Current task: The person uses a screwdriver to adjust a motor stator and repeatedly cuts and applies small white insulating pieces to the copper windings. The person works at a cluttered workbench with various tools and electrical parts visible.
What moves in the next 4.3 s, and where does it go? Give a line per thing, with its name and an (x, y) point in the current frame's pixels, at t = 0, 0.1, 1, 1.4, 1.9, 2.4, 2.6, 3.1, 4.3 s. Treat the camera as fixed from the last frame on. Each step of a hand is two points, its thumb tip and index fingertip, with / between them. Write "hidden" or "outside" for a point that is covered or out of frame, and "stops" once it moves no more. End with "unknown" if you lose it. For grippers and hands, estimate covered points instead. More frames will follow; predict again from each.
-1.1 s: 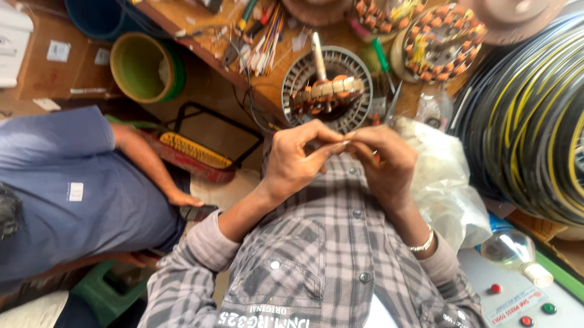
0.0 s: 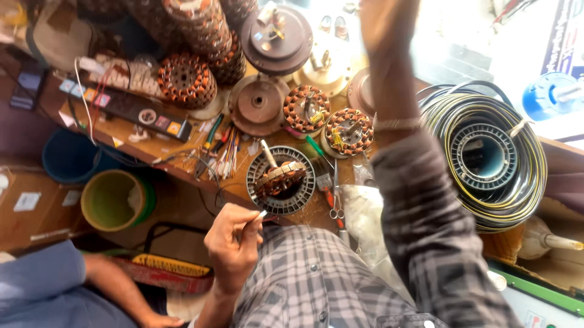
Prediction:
small white insulating piece: (263, 214) (256, 212) (301, 214) (297, 217) (303, 210) (309, 202) (311, 199) hidden (276, 186)
copper-wound motor stator with shaft: (280, 179) (280, 179) (280, 179) (280, 179) (280, 179) (280, 179) (280, 179) (280, 179) (270, 185)
left hand: (259, 216)/(256, 216) (254, 214)/(251, 216) (295, 217)/(292, 218) (296, 223)/(289, 223) (304, 223)/(298, 217) (309, 243)/(308, 228) (309, 244)/(305, 226) (293, 242)/(288, 220) (273, 189)/(269, 172)

